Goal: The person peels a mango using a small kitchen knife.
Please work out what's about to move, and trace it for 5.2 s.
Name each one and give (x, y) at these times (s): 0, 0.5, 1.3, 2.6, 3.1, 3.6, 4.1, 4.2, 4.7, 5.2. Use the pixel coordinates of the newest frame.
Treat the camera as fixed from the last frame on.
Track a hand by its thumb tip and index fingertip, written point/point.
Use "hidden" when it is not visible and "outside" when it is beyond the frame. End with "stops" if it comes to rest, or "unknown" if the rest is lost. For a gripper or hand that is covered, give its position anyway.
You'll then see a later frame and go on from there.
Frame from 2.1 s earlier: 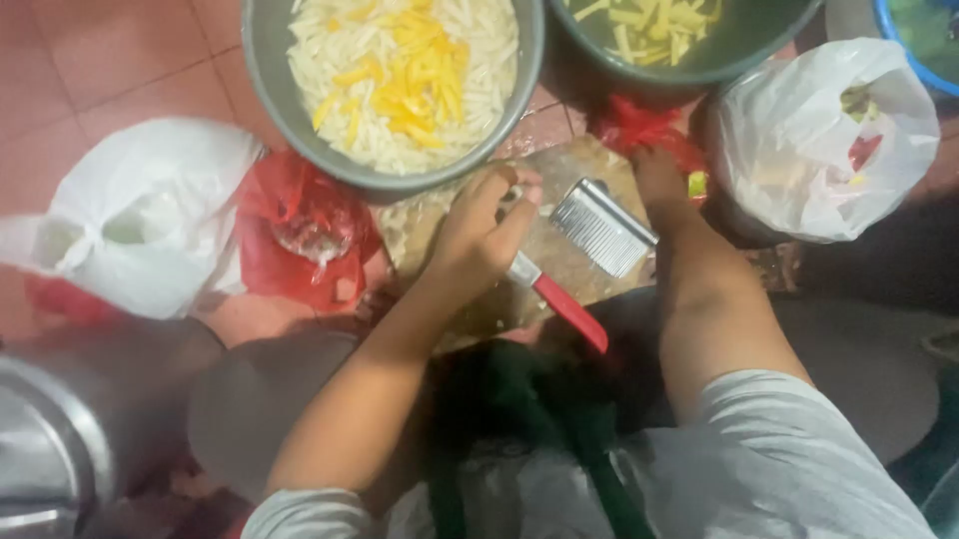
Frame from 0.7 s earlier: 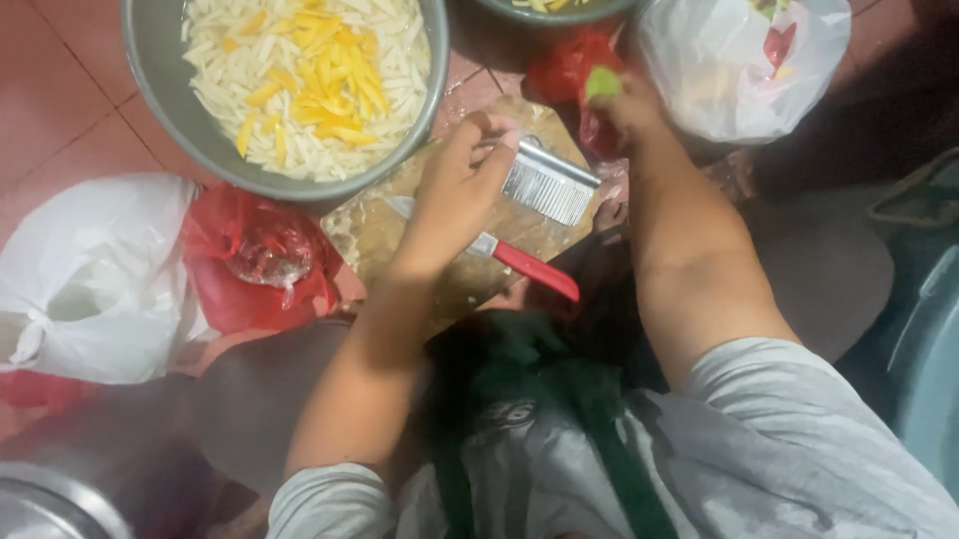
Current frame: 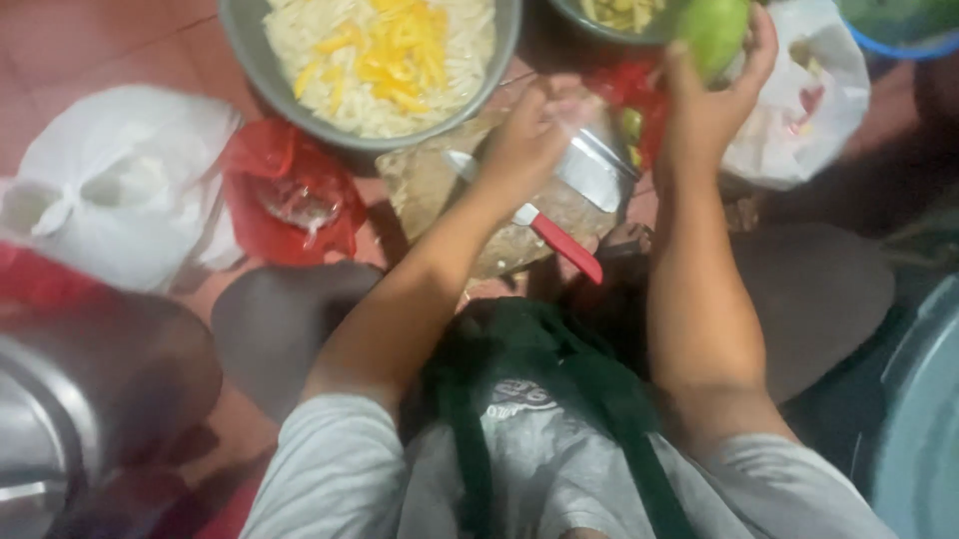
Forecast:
green mango with yellow flesh: (713, 31) (355, 179) (418, 197) (449, 214) (450, 218) (436, 203) (454, 211) (451, 219) (428, 213) (431, 212)
red-handled kitchen knife: (533, 219) (490, 225) (473, 243) (486, 202) (493, 208) (462, 237) (464, 217) (469, 220) (462, 226) (473, 220)
left hand: (580, 108)/(580, 92) (295, 159)/(315, 137) (370, 168)/(405, 155) (411, 187)/(420, 183) (415, 190)/(421, 184) (402, 172)/(422, 168) (418, 181)/(426, 178) (415, 178)/(421, 169) (393, 187)/(401, 154) (396, 188)/(403, 161)
right hand: (676, 54)/(754, 21) (513, 258)/(500, 235) (457, 271)/(451, 213) (472, 234)/(476, 188) (483, 237)/(480, 201) (473, 255)/(439, 226) (477, 247)/(450, 228) (485, 250)/(455, 211) (473, 264)/(451, 220) (484, 248)/(463, 211)

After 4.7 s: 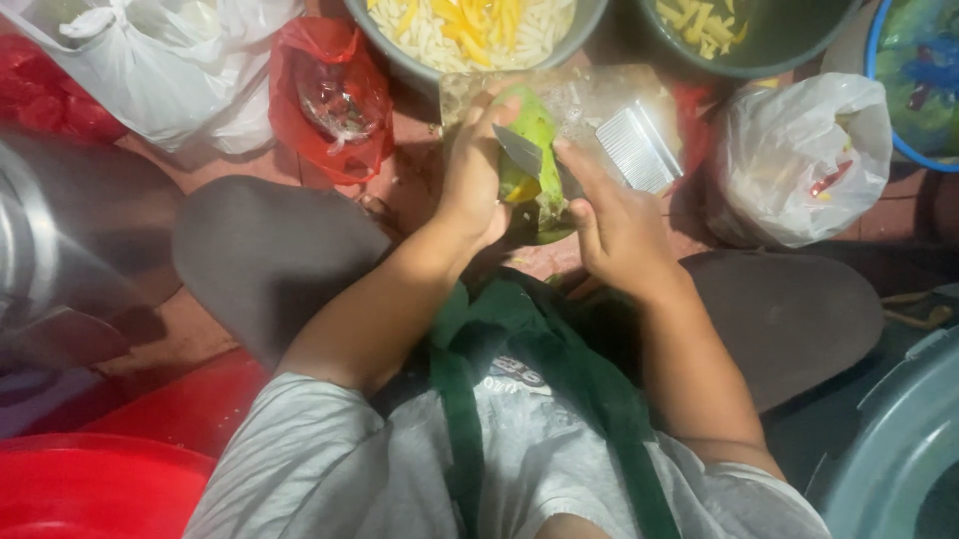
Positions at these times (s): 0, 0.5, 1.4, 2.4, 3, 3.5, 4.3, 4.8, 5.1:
green mango with yellow flesh: (526, 141) (528, 141) (528, 146) (545, 179) (556, 185) (547, 174) (564, 183) (567, 187) (589, 194)
red-handled kitchen knife: (547, 166) (553, 167) (548, 174) (570, 165) (584, 147) (582, 181) (602, 185) (611, 184) (650, 115)
left hand: (509, 101)/(518, 74) (507, 104)/(518, 82) (505, 99)/(524, 102) (526, 137)/(545, 132) (559, 157)/(562, 123) (571, 207)/(555, 130) (577, 219)/(549, 137) (575, 227)/(554, 139) (589, 239)/(590, 155)
right hand: (569, 196)/(564, 146) (576, 187)/(570, 144) (566, 199)/(562, 148) (577, 184)/(582, 143) (610, 174)/(595, 131) (599, 198)/(593, 140) (621, 190)/(595, 156) (631, 182)/(600, 155) (657, 136)/(635, 133)

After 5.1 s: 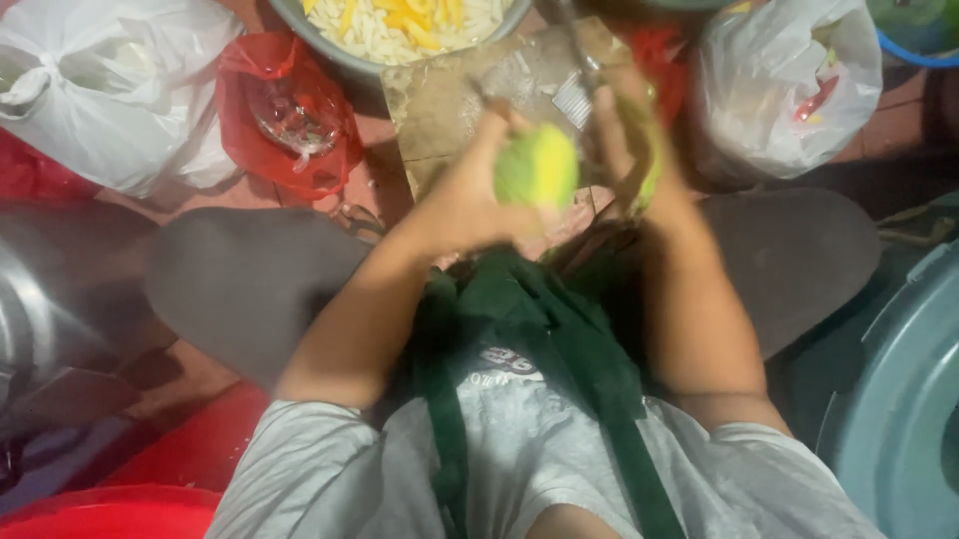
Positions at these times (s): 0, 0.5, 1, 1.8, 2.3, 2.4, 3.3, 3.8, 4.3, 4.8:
green mango with yellow flesh: (536, 168) (490, 121) (463, 120) (481, 130) (485, 140) (482, 141) (498, 148) (497, 163) (485, 132) (475, 114)
red-handled kitchen knife: (590, 72) (663, 127) (512, 184) (505, 182) (507, 160) (505, 156) (510, 128) (512, 121) (574, 133) (511, 172)
left hand: (543, 214)/(532, 126) (454, 76)/(498, 85) (425, 69)/(462, 86) (449, 89)/(488, 97) (454, 90)/(472, 83) (448, 92)/(470, 84) (467, 107)/(484, 93) (479, 107)/(491, 114) (460, 84)/(491, 82) (440, 71)/(478, 81)
right hand: (599, 94)/(581, 94) (718, 71)/(656, 82) (517, 198)/(502, 140) (510, 191)/(509, 136) (517, 181)/(518, 128) (520, 174)/(522, 125) (529, 145)/(534, 109) (530, 147)/(524, 100) (576, 96)/(548, 117) (508, 187)/(504, 124)

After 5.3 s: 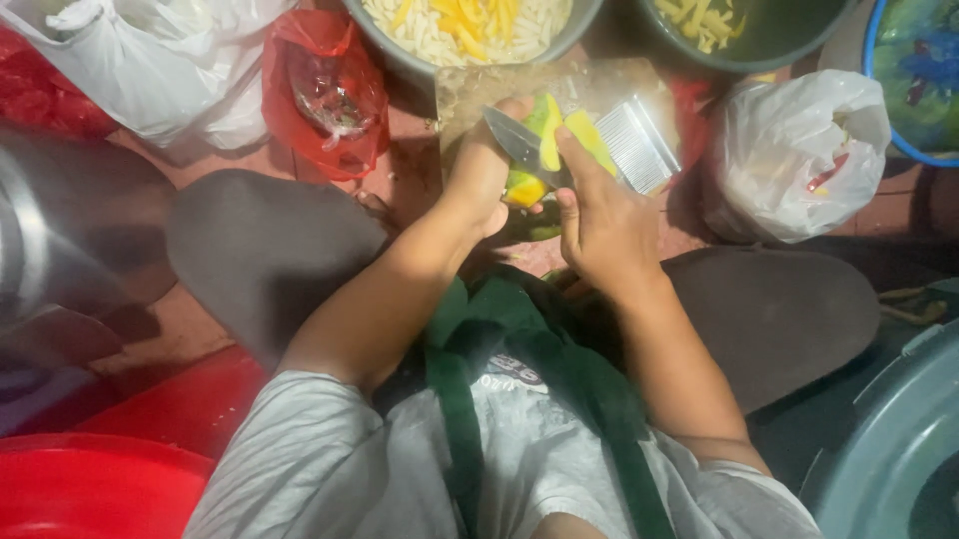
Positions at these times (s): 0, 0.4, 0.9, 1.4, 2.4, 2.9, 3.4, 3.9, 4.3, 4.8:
green mango with yellow flesh: (532, 148) (537, 162) (550, 177) (519, 114) (527, 139) (534, 163) (533, 156) (521, 143) (518, 137) (519, 122)
red-handled kitchen knife: (559, 171) (563, 164) (578, 147) (555, 178) (546, 152) (556, 145) (572, 160) (572, 161) (544, 186) (579, 146)
left hand: (522, 99)/(539, 111) (525, 115)/(545, 117) (542, 129)/(556, 137) (483, 68)/(520, 70) (507, 107)/(525, 89) (514, 117)/(524, 100) (520, 120)/(515, 116) (498, 101)/(506, 114) (495, 106)/(498, 112) (486, 71)/(520, 80)
right hand: (559, 188)/(567, 133) (590, 180)/(588, 131) (590, 169)/(585, 120) (568, 192)/(572, 137) (555, 176)/(567, 120) (563, 162)/(569, 115) (578, 164)/(572, 126) (586, 165)/(550, 193) (545, 201)/(545, 143) (595, 163)/(594, 122)

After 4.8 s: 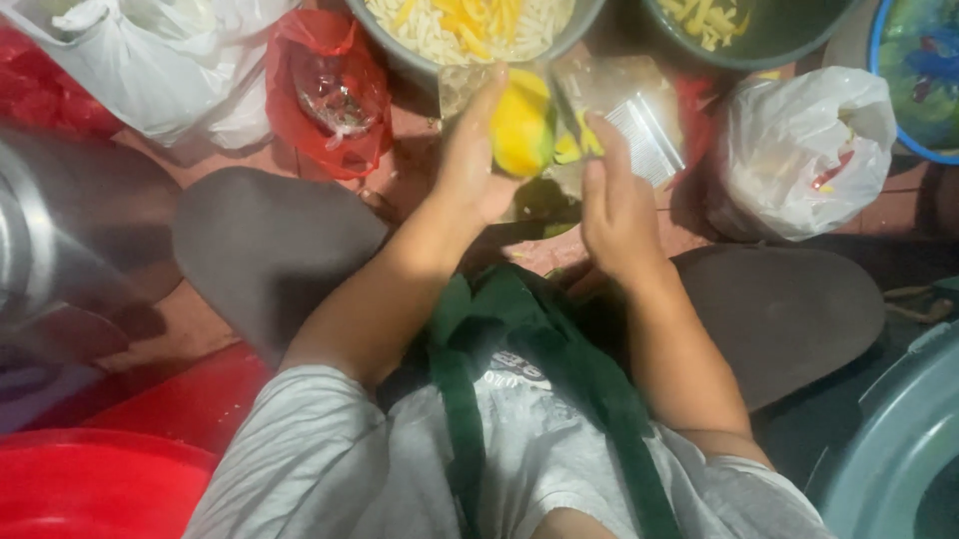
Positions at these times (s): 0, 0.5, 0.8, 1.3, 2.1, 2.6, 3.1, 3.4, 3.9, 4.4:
green mango with yellow flesh: (521, 123) (509, 116) (521, 124) (520, 119) (532, 149) (544, 155) (532, 132) (537, 144) (544, 166) (547, 185)
red-handled kitchen knife: (581, 147) (536, 181) (536, 180) (541, 159) (563, 147) (577, 141) (552, 151) (567, 141) (585, 155) (599, 131)
left hand: (489, 72)/(523, 81) (485, 70)/(514, 87) (503, 81)/(522, 87) (510, 88)/(515, 82) (514, 112)/(527, 85) (531, 119)/(543, 99) (518, 102)/(526, 99) (523, 108)/(537, 104) (538, 124)/(549, 127) (553, 142)/(565, 150)
right hand: (597, 164)/(597, 123) (547, 201)/(544, 143) (544, 200)/(544, 146) (556, 187)/(556, 131) (574, 169)/(576, 122) (590, 161)/(594, 127) (569, 179)/(580, 122) (582, 166)/(591, 123) (601, 178)/(592, 123) (616, 147)/(584, 139)

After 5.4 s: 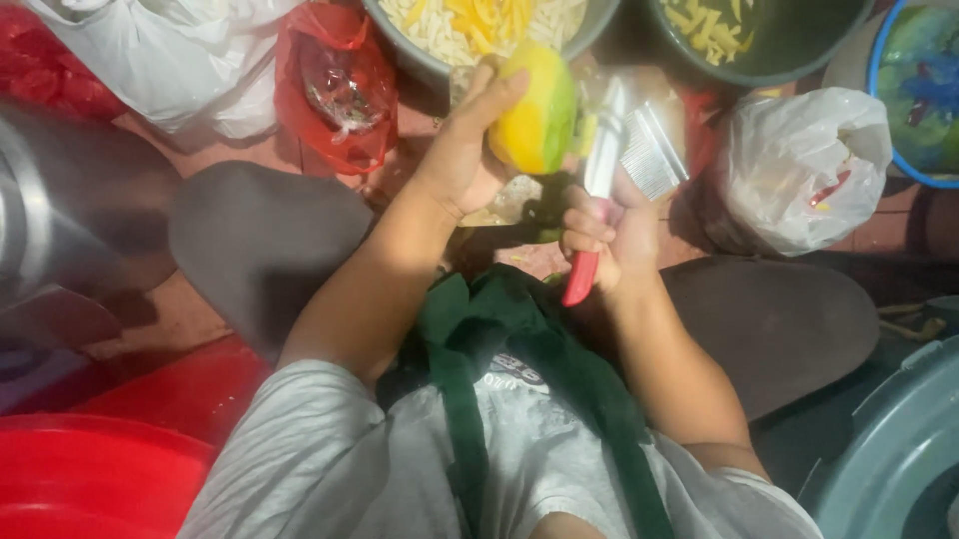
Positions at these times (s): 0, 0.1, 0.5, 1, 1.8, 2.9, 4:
green mango with yellow flesh: (532, 109) (518, 101) (509, 110) (518, 117) (539, 138) stops
red-handled kitchen knife: (596, 196) (605, 196) (580, 212) (549, 179) (545, 181) (570, 163) (577, 167)
left hand: (515, 74)/(535, 65) (498, 58)/(523, 57) (487, 57)/(510, 71) (498, 72)/(520, 80) (532, 95)/(526, 116) (515, 93)/(524, 91) (548, 135)/(551, 116)
right hand: (615, 159)/(580, 162) (621, 163)/(567, 155) (601, 173)/(552, 176) (554, 203)/(560, 147) (548, 196)/(561, 157) (575, 185)/(585, 134) (584, 187)/(595, 130)

